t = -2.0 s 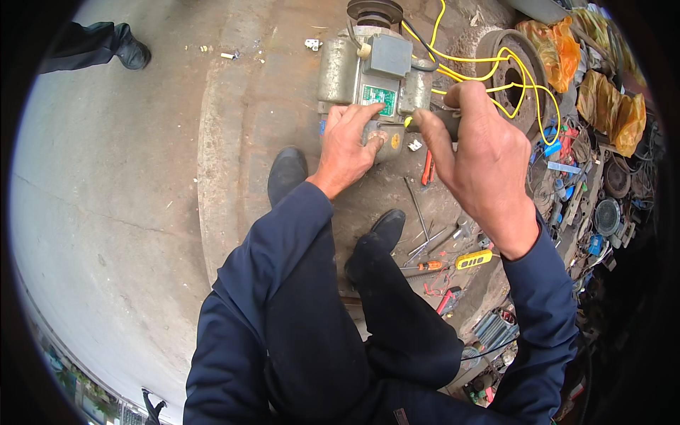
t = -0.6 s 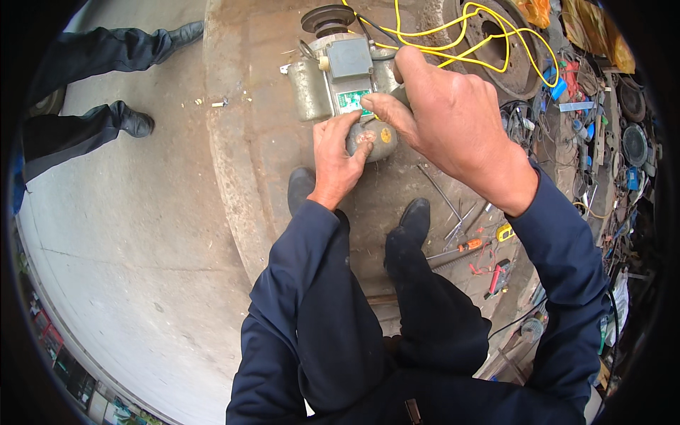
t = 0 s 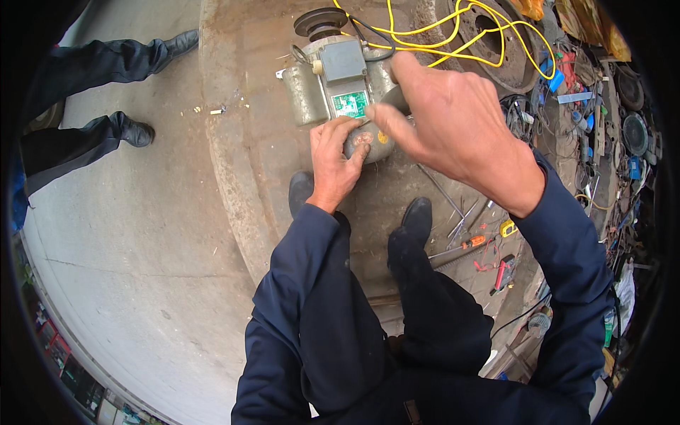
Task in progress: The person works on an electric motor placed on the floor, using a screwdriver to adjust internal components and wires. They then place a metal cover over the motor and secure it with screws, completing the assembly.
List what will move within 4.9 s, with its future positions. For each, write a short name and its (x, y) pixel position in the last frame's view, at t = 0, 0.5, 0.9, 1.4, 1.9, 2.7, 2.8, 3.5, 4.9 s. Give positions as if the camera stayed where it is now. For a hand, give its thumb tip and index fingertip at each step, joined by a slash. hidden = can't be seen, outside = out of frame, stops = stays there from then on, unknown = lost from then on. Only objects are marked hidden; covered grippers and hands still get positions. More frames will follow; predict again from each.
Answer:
screwdriver with dark green and yellow handle: (389, 104) (390, 111) (379, 114) (381, 115) (390, 111) hidden hidden hidden hidden
left hand: (365, 145)/(359, 123) (364, 147)/(359, 124) (363, 148)/(357, 122) (362, 148)/(357, 124) (361, 148)/(358, 124) (359, 147)/(351, 126) (359, 147)/(351, 126) (353, 149)/(331, 117) (333, 136)/(326, 120)
right hand: (391, 106)/(407, 80) (383, 102)/(397, 72) (375, 108)/(391, 80) (378, 114)/(389, 83) (387, 115)/(399, 84) (385, 110)/(399, 85) (379, 112)/(395, 87) (374, 113)/(379, 89) (453, 235)/(454, 238)

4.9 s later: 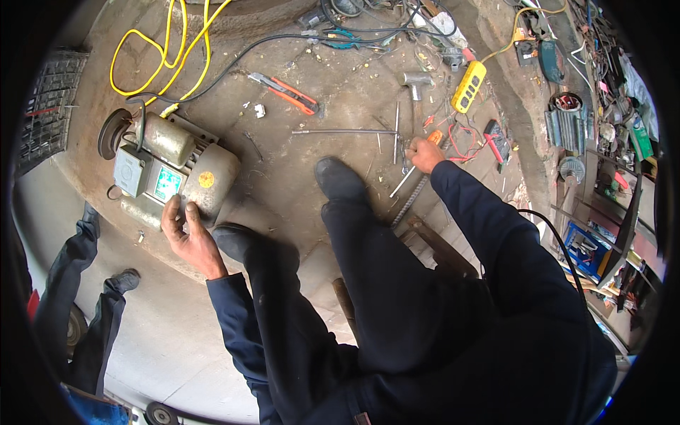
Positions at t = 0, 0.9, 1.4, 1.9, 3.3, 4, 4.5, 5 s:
grey electric motor with pulley: (173, 170) (173, 170) (173, 170) (177, 170) (173, 199) stops
left hand: (190, 205)/(176, 199) (165, 235)/(158, 230) (157, 239)/(154, 233) (154, 196)/(161, 188) (159, 227)/(163, 205) (207, 255)/(211, 250) (207, 255)/(209, 256) (238, 204)/(249, 209)
right hand: (408, 150)/(413, 150) (368, 114)/(374, 110) (346, 95)/(355, 88) (192, 112)/(195, 127) (173, 190)/(170, 165) (387, 102)/(391, 101) (354, 102)/(358, 95) (264, 189)/(264, 182)

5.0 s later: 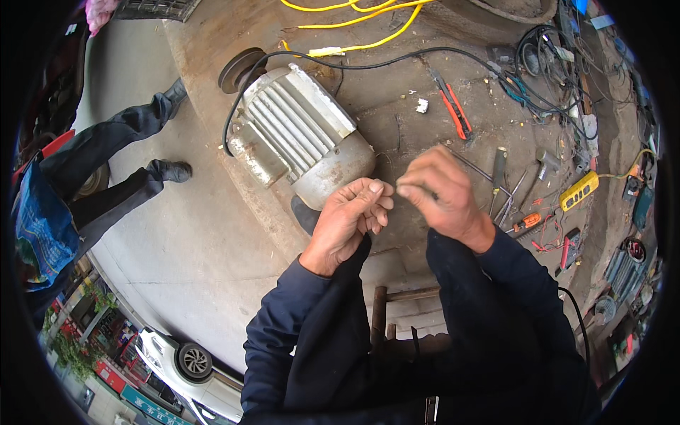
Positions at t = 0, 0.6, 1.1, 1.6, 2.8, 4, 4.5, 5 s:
screwdriver with dark green and yellow handle: (497, 183) (497, 183) (501, 148) (439, 150) (423, 140) (486, 126) (487, 129) (455, 147)
small metal screw: (394, 190) (372, 198) (369, 189) (355, 190) hidden hidden hidden (357, 167)
left hand: (375, 184)/(380, 193) (364, 193)/(368, 193) (358, 190)/(363, 184) (345, 189)/(353, 181) (343, 162)/(347, 151) (391, 138)/(384, 137) (407, 155)/(403, 158) (345, 164)/(352, 156)
right hand: (410, 186)/(414, 180) (496, 151)/(510, 151) (525, 136)/(527, 122) (477, 131)/(479, 106) (462, 149)/(474, 108) (513, 126)/(517, 115) (517, 130)/(520, 115) (498, 141)/(499, 115)

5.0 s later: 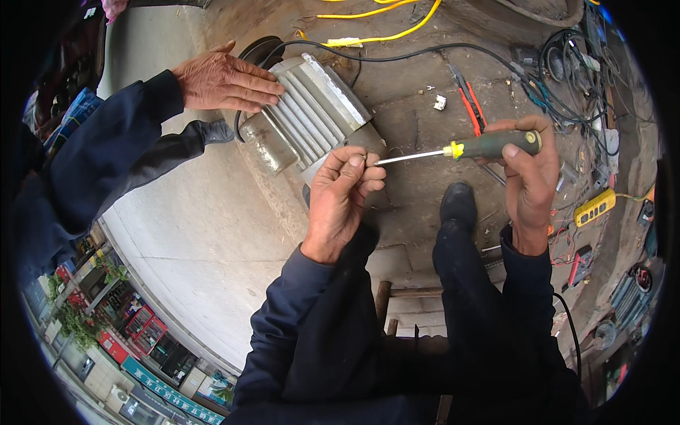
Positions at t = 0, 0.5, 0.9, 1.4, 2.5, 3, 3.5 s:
screwdriver with dark green and yellow handle: (465, 149) (458, 144) (453, 144) (448, 143) (454, 139) (455, 132) (429, 147)
small metal screw: (365, 160) (366, 158) (361, 154) (355, 150) (363, 149) (361, 144) (365, 142)
left hand: (354, 157)/(362, 149) (354, 158)/(365, 150) (348, 153)/(360, 147) (341, 151)/(354, 150) (360, 155)/(356, 149) (363, 153)/(358, 145) (363, 148)/(361, 138)
right hand: (512, 147)/(516, 119) (503, 141)/(508, 116) (498, 149)/(509, 118) (492, 142)/(502, 121) (501, 130)/(510, 114) (502, 121)/(506, 107) (471, 168)/(490, 132)

